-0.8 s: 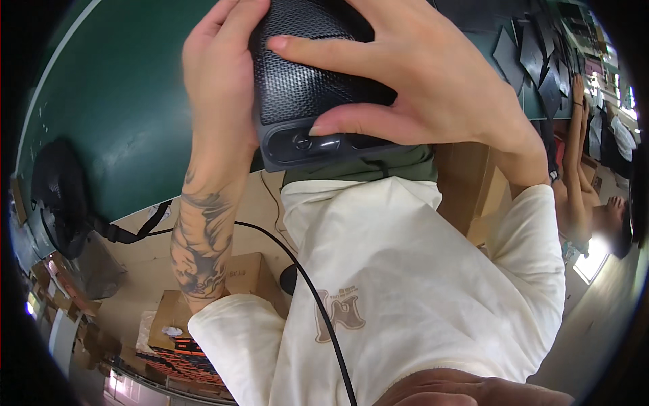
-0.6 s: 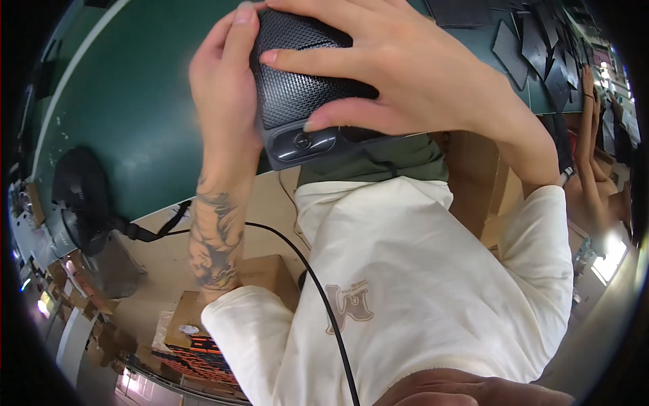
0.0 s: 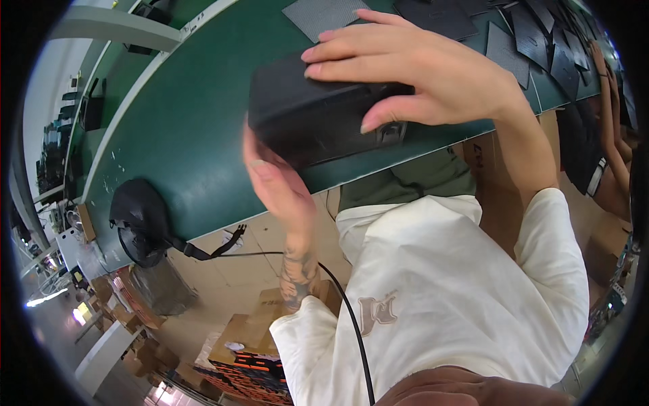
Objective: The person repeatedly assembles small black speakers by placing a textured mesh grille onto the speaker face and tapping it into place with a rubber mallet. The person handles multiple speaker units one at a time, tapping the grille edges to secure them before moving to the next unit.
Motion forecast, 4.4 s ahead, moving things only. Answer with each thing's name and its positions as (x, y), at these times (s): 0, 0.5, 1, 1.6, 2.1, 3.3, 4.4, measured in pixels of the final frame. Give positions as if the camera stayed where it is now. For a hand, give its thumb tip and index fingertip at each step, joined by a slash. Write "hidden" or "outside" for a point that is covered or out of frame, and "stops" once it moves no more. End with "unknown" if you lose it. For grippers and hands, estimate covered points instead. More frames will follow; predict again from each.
left hand: (251, 164)/(250, 111) (299, 177)/(237, 106) (318, 187)/(261, 115) (325, 175)/(273, 109) (303, 162)/(265, 102) (289, 147)/(235, 98) (301, 151)/(221, 103)
right hand: (370, 117)/(330, 70) (349, 149)/(343, 66) (351, 160)/(355, 70) (350, 159)/(359, 62) (349, 134)/(347, 29) (344, 152)/(352, 65) (350, 144)/(368, 40)

